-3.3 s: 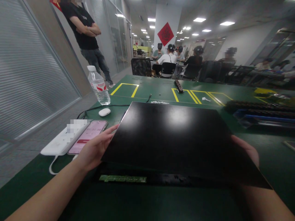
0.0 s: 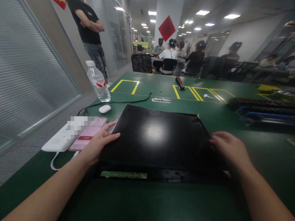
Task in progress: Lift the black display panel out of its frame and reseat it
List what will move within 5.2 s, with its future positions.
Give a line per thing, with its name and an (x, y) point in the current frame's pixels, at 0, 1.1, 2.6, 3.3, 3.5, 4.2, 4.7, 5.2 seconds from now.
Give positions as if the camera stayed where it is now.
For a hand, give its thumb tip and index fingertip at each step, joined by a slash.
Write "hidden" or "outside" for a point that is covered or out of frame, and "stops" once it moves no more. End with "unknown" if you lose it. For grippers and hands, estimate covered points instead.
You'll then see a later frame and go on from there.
left hand: (125, 136)/(120, 122) (125, 135)/(121, 123) (122, 138)/(121, 131) (122, 138)/(121, 130) (122, 138)/(121, 131) (119, 158)/(128, 138) (117, 166)/(131, 142) (116, 165)/(132, 147)

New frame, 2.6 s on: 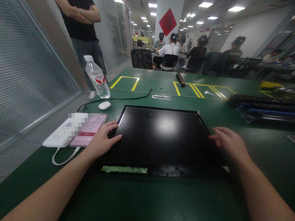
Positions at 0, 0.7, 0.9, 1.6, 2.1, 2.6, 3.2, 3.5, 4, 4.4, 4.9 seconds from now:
left hand: (122, 134)/(121, 127) (122, 134)/(121, 127) (122, 134)/(121, 127) (119, 154)/(128, 134) (117, 161)/(131, 139) (117, 161)/(132, 143) (122, 156)/(130, 138) (116, 135)/(119, 130) (112, 137)/(121, 131) stops

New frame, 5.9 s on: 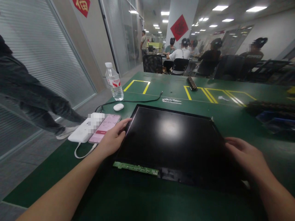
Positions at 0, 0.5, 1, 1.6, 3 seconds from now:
left hand: (128, 132)/(132, 119) (130, 129)/(128, 122) (135, 132)/(134, 122) stops
right hand: (227, 143)/(225, 141) (226, 143)/(221, 143) (224, 143)/(220, 142) (222, 143)/(217, 141) (224, 142)/(221, 137)

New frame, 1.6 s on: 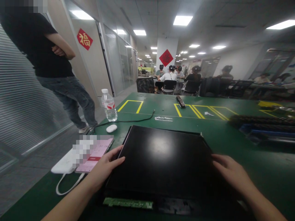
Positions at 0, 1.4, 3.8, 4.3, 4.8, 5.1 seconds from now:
black display panel: (164, 160) (163, 158) (230, 145) (232, 144) stops
right hand: (215, 160)/(211, 157) (216, 158)/(213, 153) (261, 166)/(267, 161) unknown

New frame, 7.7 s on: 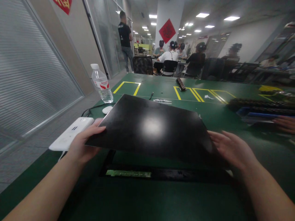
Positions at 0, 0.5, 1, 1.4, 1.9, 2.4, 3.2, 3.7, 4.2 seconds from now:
black display panel: (154, 129) (152, 126) (155, 128) (155, 131) (158, 133) (159, 134) stops
left hand: (108, 127)/(112, 120) (111, 127)/(116, 114) (118, 130)/(122, 115) (120, 132)/(122, 121) (123, 136)/(122, 123) (125, 138)/(123, 125) (125, 134)/(125, 124) (126, 135)/(123, 120) (126, 136)/(123, 121)
right hand: (219, 131)/(207, 133) (219, 132)/(211, 129) (218, 133)/(215, 130) (219, 134)/(217, 133) (218, 134)/(217, 133) (217, 135)/(216, 136) (215, 139)/(214, 139) stops

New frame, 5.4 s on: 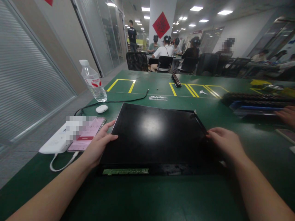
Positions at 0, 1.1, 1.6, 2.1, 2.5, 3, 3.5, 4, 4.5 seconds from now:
left hand: (121, 137)/(118, 120) (121, 136)/(118, 120) (122, 137)/(120, 120) (121, 137)/(121, 121) (122, 136)/(120, 120) (121, 129)/(120, 120) (122, 133)/(120, 124) (123, 138)/(122, 128) (122, 138)/(122, 128)

